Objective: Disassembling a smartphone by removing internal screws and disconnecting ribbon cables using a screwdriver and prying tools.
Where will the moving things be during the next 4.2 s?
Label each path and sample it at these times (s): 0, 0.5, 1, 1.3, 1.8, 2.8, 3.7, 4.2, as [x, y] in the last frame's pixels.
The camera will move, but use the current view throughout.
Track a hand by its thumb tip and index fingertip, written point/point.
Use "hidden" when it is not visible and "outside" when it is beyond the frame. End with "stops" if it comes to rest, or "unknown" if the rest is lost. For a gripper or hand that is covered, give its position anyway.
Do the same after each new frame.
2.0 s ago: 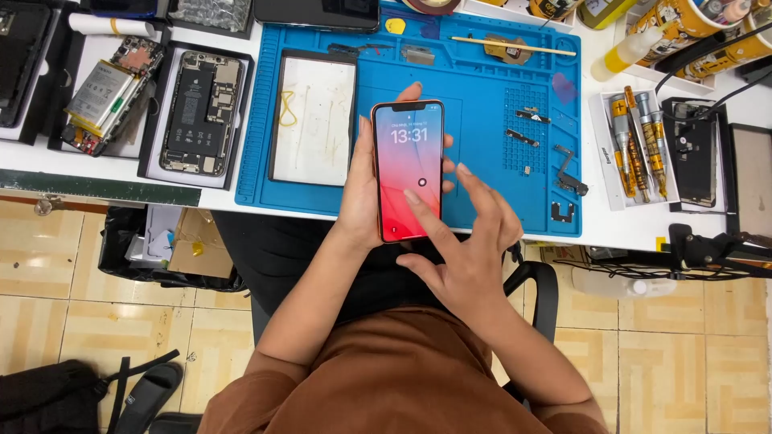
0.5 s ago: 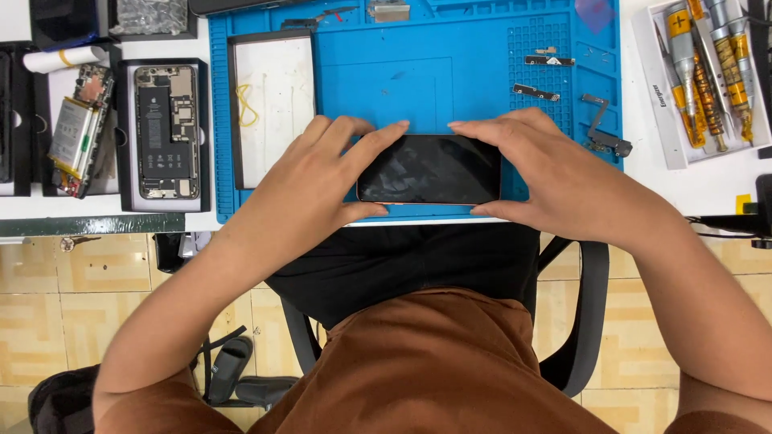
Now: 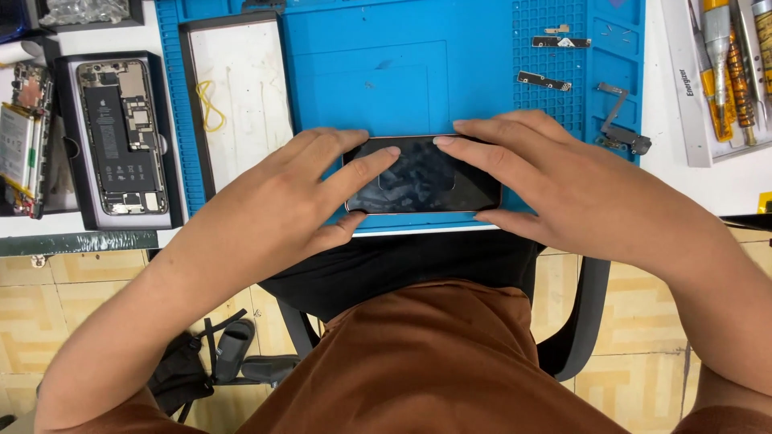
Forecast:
orange-framed smartphone: [422, 175] [423, 177] [424, 177] [423, 179] [415, 174] [408, 158] [425, 172] [426, 181]
silver and yellow precision screwdriver: [765, 51] [765, 51] [765, 51] [765, 51] [765, 51] [765, 51] outside outside
left hand: [363, 221]/[390, 154] [363, 204]/[391, 166] [349, 197]/[393, 171] [357, 240]/[396, 144] [357, 165]/[384, 113] [356, 148]/[373, 116] [360, 164]/[374, 117] [365, 150]/[377, 124]
right hand: [488, 224]/[443, 140] [486, 227]/[440, 146] [483, 226]/[436, 142] [489, 224]/[443, 139] [501, 146]/[461, 100] [648, 153]/[658, 164] outside outside

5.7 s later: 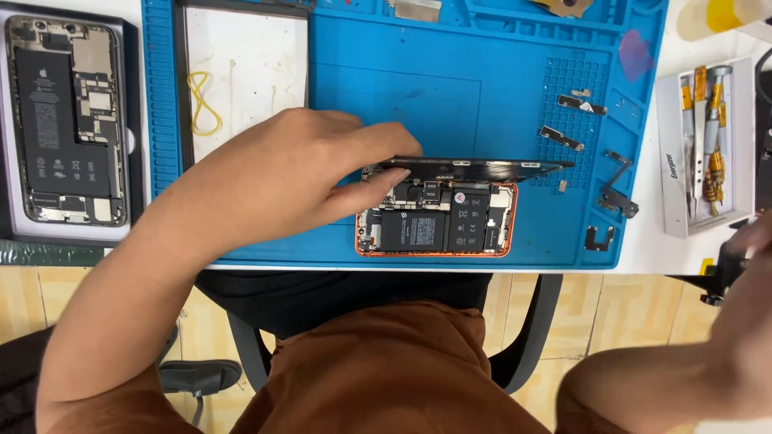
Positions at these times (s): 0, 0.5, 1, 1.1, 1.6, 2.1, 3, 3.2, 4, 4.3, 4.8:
orange-framed smartphone: [438, 211] [406, 208] [397, 209] [397, 209] [411, 205] [431, 203] [444, 192] [448, 192] [448, 192] [455, 197] [470, 202]
silver and yellow precision screwdriver: hidden [446, 267] [443, 255] [441, 251] [588, 285] [610, 276] [524, 196] [523, 200] [498, 219] [479, 226] [475, 237]
left hand: [396, 182]/[409, 161] [384, 181]/[386, 170] [382, 177]/[371, 171] [382, 177]/[371, 175] [390, 177]/[385, 167] [393, 180]/[402, 161] [410, 172]/[444, 136] [427, 165]/[441, 132] [433, 176]/[447, 133] [421, 178]/[453, 131] [440, 197]/[461, 133]
right hand: outside/[739, 249] [426, 213]/[425, 209] [420, 210]/[420, 208] [420, 212]/[421, 210] [572, 283]/[555, 269] [570, 263]/[608, 242] [492, 191]/[569, 186] [487, 195]/[572, 190] [473, 214]/[529, 208] [452, 224]/[499, 233] [476, 266]/[483, 208]

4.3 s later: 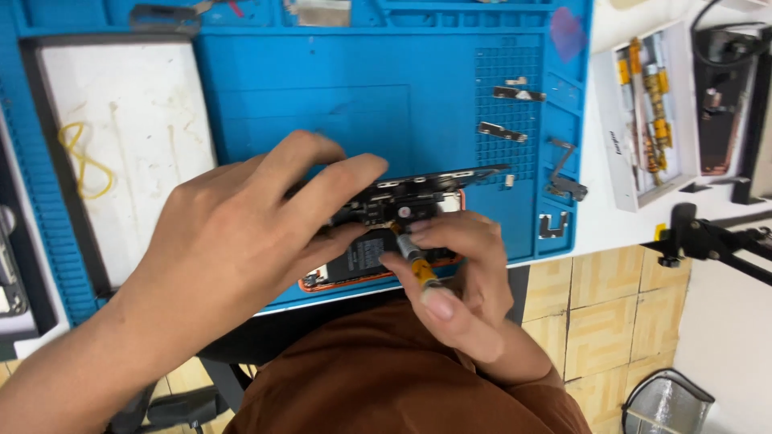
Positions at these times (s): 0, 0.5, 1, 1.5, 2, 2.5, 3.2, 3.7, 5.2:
orange-framed smartphone: [384, 234] [403, 233] [406, 232] [401, 236] [381, 237] [381, 235] [401, 234] [402, 232] [401, 239]
silver and yellow precision screwdriver: [415, 260] [423, 268] [432, 267] [447, 259] [436, 258] [455, 250] [559, 281] [536, 240] [517, 236]
left hand: [347, 214]/[366, 165] [371, 232]/[378, 162] [374, 235]/[381, 162] [372, 225]/[380, 166] [356, 227]/[362, 170] [352, 226]/[361, 168] [366, 230]/[373, 161] [368, 229]/[375, 159] [368, 228]/[376, 170]
right hand: [389, 257]/[425, 287] [418, 305]/[416, 239] [436, 284]/[418, 237] [419, 248]/[481, 275] [404, 253]/[478, 286] [422, 245]/[513, 269] [523, 248]/[541, 245] [530, 219]/[507, 202] [510, 204]/[492, 200]

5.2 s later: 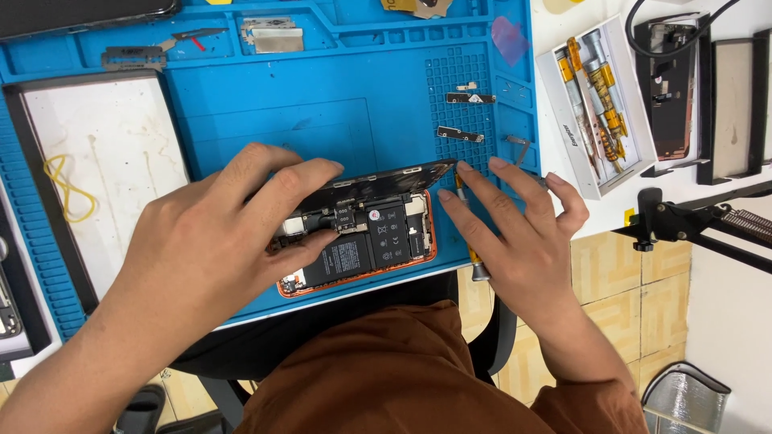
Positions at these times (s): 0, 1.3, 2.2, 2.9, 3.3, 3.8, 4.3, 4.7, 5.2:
orange-framed smartphone: [355, 235] [352, 235] [327, 234] [313, 237] [310, 239] [312, 237] [318, 237] stops
silver and yellow precision screwdriver: [469, 227] [498, 220] [383, 241] [380, 238] [345, 252] [348, 260] [348, 262] [362, 257] [358, 259]
left hand: [325, 228]/[324, 173] [323, 230]/[320, 172] [304, 226]/[301, 177] [290, 223]/[286, 182] [296, 213]/[284, 183] [299, 215]/[284, 178] [302, 220]/[288, 177] stops
right hand: [461, 197]/[443, 194] [470, 207]/[467, 196] [355, 239]/[412, 234] [362, 234]/[402, 226] [345, 242]/[347, 253] [347, 277]/[360, 276] [332, 277]/[358, 281] [359, 251]/[375, 252] [351, 252]/[368, 257]

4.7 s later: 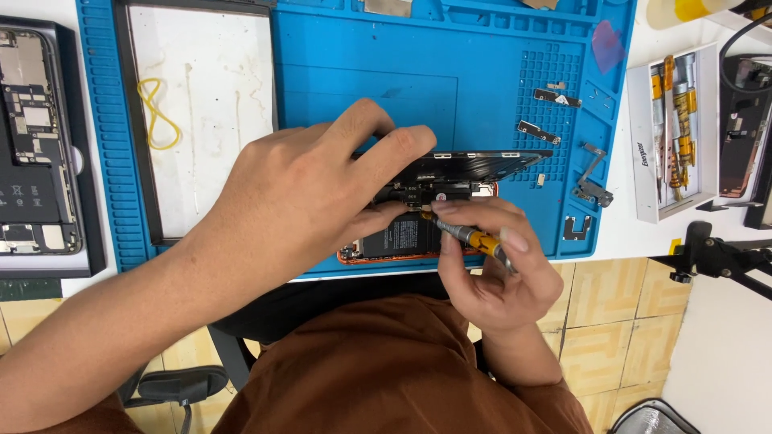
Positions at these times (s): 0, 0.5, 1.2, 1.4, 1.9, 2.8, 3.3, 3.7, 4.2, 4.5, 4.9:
orange-framed smartphone: [417, 211] [414, 210] [417, 212] [426, 213] [441, 209] [440, 211] [442, 213] [447, 212] [430, 206] [422, 208] [424, 208]
silver and yellow precision screwdriver: [470, 237] [467, 239] [507, 256] [543, 302] [567, 253] [548, 226] [537, 236] [621, 259] [538, 224] [480, 221] [472, 221]
left hand: [396, 195]/[411, 145] [395, 196]/[408, 147] [394, 194]/[413, 144] [407, 195]/[418, 143] [410, 203]/[423, 141] [409, 196]/[420, 145] [411, 202]/[422, 145] [417, 199]/[425, 139] [400, 194]/[418, 137] stops
right hand: [450, 232]/[513, 233] [442, 232]/[506, 237] [467, 235]/[605, 274] [507, 277]/[543, 262] [547, 228]/[540, 214] [555, 201]/[522, 188] [533, 209]/[523, 210] [583, 237]/[595, 225] [496, 216]/[594, 217] [448, 217]/[535, 230] [448, 219]/[531, 233]

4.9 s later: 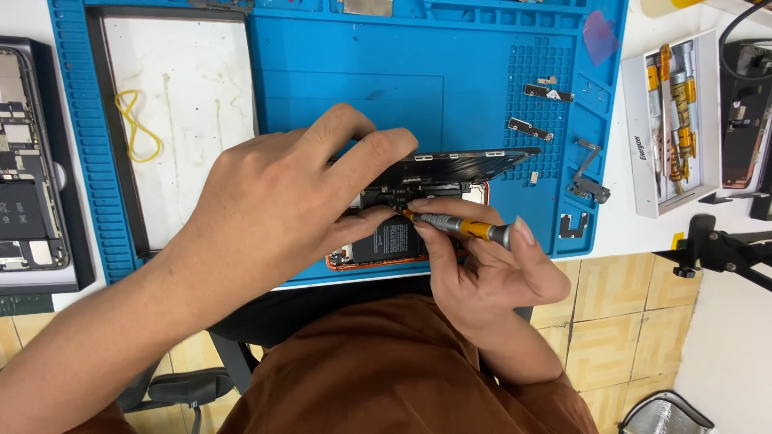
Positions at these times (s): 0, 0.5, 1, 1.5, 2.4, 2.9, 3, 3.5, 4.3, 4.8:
orange-framed smartphone: [408, 213] [432, 214] [433, 214] [432, 215] [433, 215] [435, 216] [435, 216] [420, 218] [430, 213] [434, 212]
silver and yellow precision screwdriver: [457, 225] [436, 250] [464, 253] [466, 256] [437, 253] [442, 254] [440, 252] [488, 257] [572, 283] [549, 230]
left hand: [387, 203]/[394, 146] [404, 203]/[413, 140] [401, 203]/[409, 140] [400, 211]/[411, 140] [404, 213]/[410, 140] [402, 205]/[415, 141] [405, 210]/[413, 140] [395, 204]/[404, 146] [399, 197]/[408, 141] [402, 196]/[411, 140]
right hand: [434, 223]/[516, 237] [435, 279]/[426, 213] [429, 257]/[466, 279] [420, 255]/[480, 289] [405, 257]/[432, 228] [451, 273]/[427, 227] [415, 258]/[437, 223] [444, 246]/[566, 289] [532, 260]/[551, 246] [538, 208]/[518, 194]

